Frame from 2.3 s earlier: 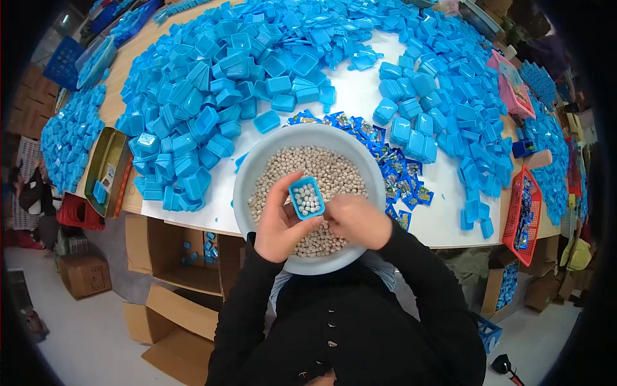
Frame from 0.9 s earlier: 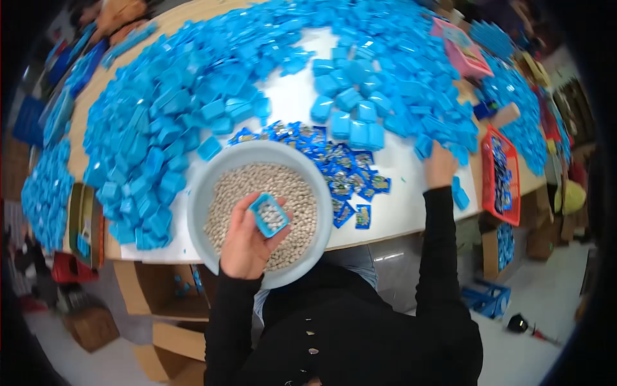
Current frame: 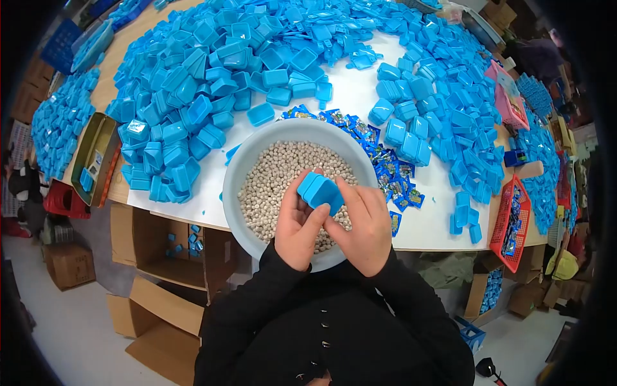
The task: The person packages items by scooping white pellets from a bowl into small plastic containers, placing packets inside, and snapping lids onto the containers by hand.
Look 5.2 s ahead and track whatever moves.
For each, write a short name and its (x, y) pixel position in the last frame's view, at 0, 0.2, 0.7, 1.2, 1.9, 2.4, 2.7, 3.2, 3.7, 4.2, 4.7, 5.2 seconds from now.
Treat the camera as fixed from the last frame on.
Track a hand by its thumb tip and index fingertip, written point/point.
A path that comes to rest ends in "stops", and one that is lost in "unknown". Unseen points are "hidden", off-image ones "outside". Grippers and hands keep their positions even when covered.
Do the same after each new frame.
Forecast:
blue plastic container: (310, 188) (307, 187) (301, 189) (303, 193) (309, 193) (327, 206) (314, 198) (320, 192) (313, 188) (325, 196) (311, 193) (300, 189)
blue plastic inner tray: (325, 196) (322, 195) (317, 195) (321, 199) (326, 200) (366, 182) (329, 206) (335, 202) (321, 187) (328, 193) (314, 196) (299, 193)
small blue printed packet: hidden hidden hidden hidden hidden hidden hidden hidden (393, 189) (327, 193) (314, 199) hidden
small blue printed packet: hidden hidden hidden hidden hidden hidden hidden hidden hidden hidden (409, 174) (298, 193)
left hand: (326, 210)/(309, 173) (320, 206)/(305, 174) (314, 209)/(304, 173) (321, 219)/(307, 174) (315, 208)/(309, 174) (307, 194)/(327, 181) (309, 201)/(317, 177) (331, 220)/(322, 176) (306, 187)/(303, 162) (320, 188)/(319, 167) (313, 187)/(309, 170) (297, 185)/(295, 168)
right hand: (331, 215)/(338, 180) (327, 214)/(336, 179) (323, 214)/(326, 178) (327, 215)/(327, 178) (333, 215)/(336, 181) (359, 214)/(365, 175) (334, 227)/(338, 191) (335, 223)/(349, 189) (401, 192)/(408, 187) (368, 188)/(372, 182) (412, 188)/(415, 177) (331, 134)/(327, 123)

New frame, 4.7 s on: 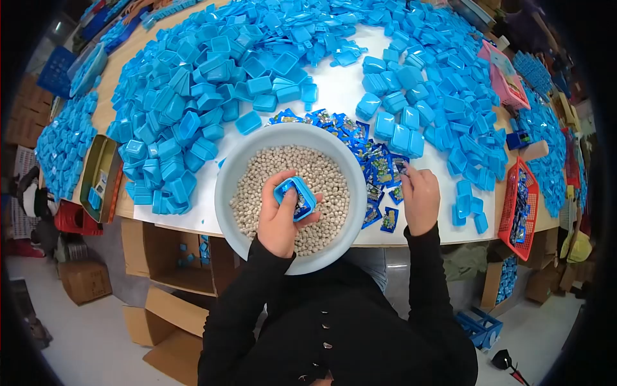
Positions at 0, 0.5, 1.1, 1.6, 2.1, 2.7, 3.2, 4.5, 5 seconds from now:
blue plastic container: (294, 196) (282, 193) (269, 190) (275, 192) (264, 193) (270, 193) (276, 197) (275, 190) (279, 189)
blue plastic inner tray: (297, 199) (281, 197) (270, 188) (275, 189) hidden hidden hidden hidden hidden
small blue printed packet: (400, 167) (280, 197) (268, 187) (273, 188) hidden hidden hidden hidden hidden
blue lid with tabs: hidden hidden (327, 101) (290, 187) (263, 187) (269, 187) (274, 191) (276, 184) (279, 185)
left hand: (294, 190)/(292, 174) (278, 189)/(277, 173) (278, 192)/(261, 166) (284, 198)/(266, 167) (256, 190)/(261, 164) (271, 192)/(265, 167) (277, 194)/(271, 171) (269, 191)/(263, 163) (290, 201)/(266, 166)
right hand: (404, 182)/(407, 169) (310, 136)/(306, 125) (334, 104)/(335, 91) (305, 208)/(292, 185) (278, 205)/(272, 171) (285, 210)/(282, 176) (270, 187)/(260, 178) (298, 187)/(285, 172) (294, 187)/(289, 167)

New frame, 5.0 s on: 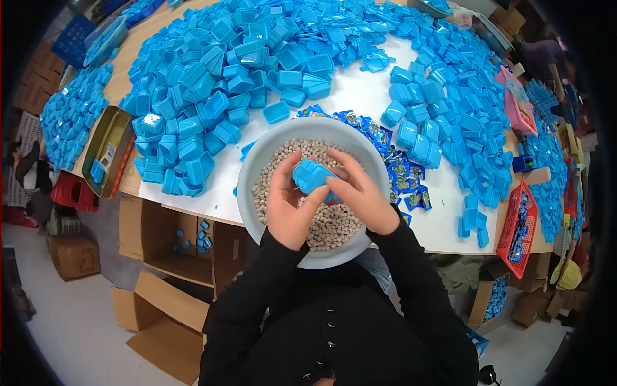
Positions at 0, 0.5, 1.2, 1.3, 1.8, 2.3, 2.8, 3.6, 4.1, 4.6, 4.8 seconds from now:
blue plastic container: (312, 180) (319, 185) (337, 193) (336, 195) (328, 183) (333, 185) (335, 185) (329, 185) (345, 206) (353, 214) (352, 218)
blue lid with tabs: (313, 176) (321, 182) (340, 192) (338, 193) (330, 181) (335, 182) (334, 179) (332, 193) (346, 199) (353, 209) (350, 217)
left hand: (324, 193)/(302, 155) (325, 198)/(311, 163) (327, 199)/(320, 166) (335, 202)/(330, 165) (327, 193)/(313, 162) (342, 207)/(327, 163) (335, 208)/(326, 170) (341, 210)/(323, 170) (345, 224)/(345, 188) (350, 234)/(354, 199) (342, 232)/(351, 206)
right hand: (329, 180)/(322, 160) (325, 198)/(315, 166) (350, 187)/(338, 162) (350, 189)/(341, 160) (339, 203)/(339, 164) (337, 177)/(323, 162) (332, 195)/(326, 164) (353, 209)/(347, 167) (344, 219)/(331, 178) (348, 235)/(340, 184) (341, 239)/(343, 189)

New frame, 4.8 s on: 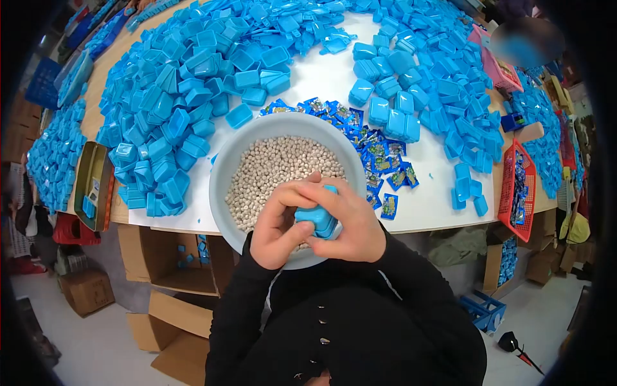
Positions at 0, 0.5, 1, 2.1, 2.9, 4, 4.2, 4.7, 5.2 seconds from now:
blue plastic container: (317, 216) (399, 159) (410, 127) stops
blue lid with tabs: (315, 214) (399, 155) (411, 125) stops
blue plastic container: hidden hidden hidden hidden hidden (278, 153) (298, 166) (302, 166) (295, 182)
stack of blue containers: hidden hidden hidden hidden hidden (213, 146) (195, 146) (195, 154) (195, 154)
left hand: (311, 232)/(313, 204) (324, 200)/(317, 168) (316, 212)/(317, 189) (322, 221)/(328, 201) (232, 123)/(245, 109) (216, 157)/(203, 120) (195, 150)/(175, 127) (284, 237)/(281, 211) (259, 206)/(251, 187)
right hand: (313, 237)/(301, 187) (383, 178)/(405, 148) (420, 137)/(431, 127) (443, 77)/(451, 78) (381, 153)/(376, 141) (285, 169)/(276, 142) (306, 171)/(292, 148) (308, 175)/(297, 160) (301, 191)/(298, 177)

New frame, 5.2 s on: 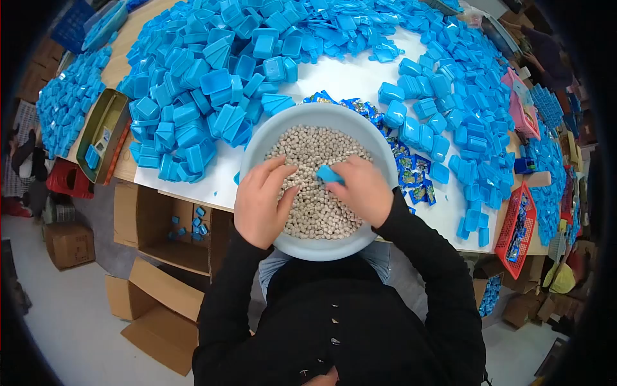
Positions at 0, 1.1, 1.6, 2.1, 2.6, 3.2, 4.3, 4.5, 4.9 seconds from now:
blue plastic container: (330, 175) (313, 180) (325, 182) (330, 183) (323, 184) (331, 180) (329, 180) (342, 183) (341, 192)
blue plastic inner tray: hidden hidden hidden hidden (461, 168) (346, 188) (326, 168) (346, 182) (330, 192)
small blue printed packet: hidden hidden hidden hidden hidden hidden (421, 190) (425, 189) (431, 182)
left hand: (295, 191)/(293, 169) (323, 210)/(308, 151) (332, 213)/(321, 158) (316, 176)/(323, 159) (315, 172)/(323, 160) (323, 186)/(331, 161) (306, 163)/(330, 158) (332, 168)/(341, 154) (338, 183)/(337, 160)
right hand: (334, 186)/(334, 171) (350, 189)/(345, 184) (338, 209)/(337, 205) (351, 186)/(351, 173) (444, 187)/(446, 180) (349, 212)/(357, 176) (426, 198)/(431, 188) (428, 194)/(433, 184) (429, 192)/(435, 179)

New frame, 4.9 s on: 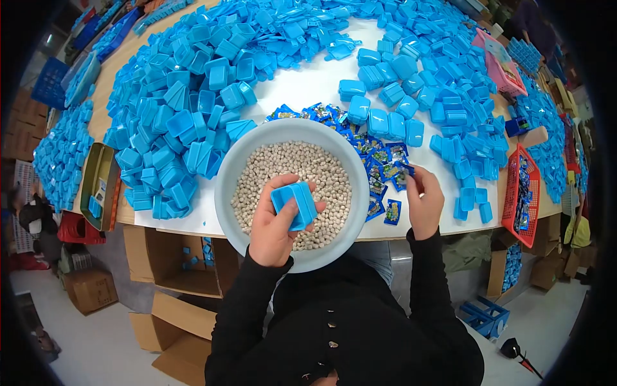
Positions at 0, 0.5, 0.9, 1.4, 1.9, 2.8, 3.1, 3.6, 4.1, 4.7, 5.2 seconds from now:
blue plastic container: (302, 205) (294, 204) (302, 203) (283, 200) (276, 194) (276, 196) (272, 194) (263, 195) (270, 195) (268, 198) (283, 207)
blue plastic inner tray: (290, 207) (292, 200) (302, 200) (284, 197) (276, 192) (276, 195) (272, 192) (263, 193) (269, 193) hidden hidden
small blue printed packet: (406, 171) (292, 201) (303, 201) (287, 199) (282, 192) hidden hidden hidden hidden hidden hidden
small blue printed packet: hidden hidden (400, 181) (270, 194) (264, 191) (275, 194) (271, 190) (262, 192) (267, 190) hidden hidden
blue lid with tabs: hidden hidden hidden hidden hidden hidden hidden (320, 56) (308, 161) (268, 194) (286, 203)
left hand: (295, 197)/(293, 174) (294, 192)/(292, 172) (293, 193)/(295, 173) (273, 189)/(280, 174) (260, 187)/(266, 168) (277, 195)/(269, 170) (274, 193)/(265, 169) (261, 191)/(253, 168) (269, 192)/(262, 167) (266, 200)/(265, 172) (273, 199)/(280, 175)
right hand: (406, 182)/(410, 167) (354, 182)/(354, 160) (407, 180)/(406, 161) (309, 126)/(303, 119) (291, 55)/(292, 43) (293, 88)/(289, 80) (326, 50)/(321, 46) (327, 65)/(325, 57) (311, 185)/(307, 147) (279, 216)/(273, 172) (285, 187)/(271, 170)

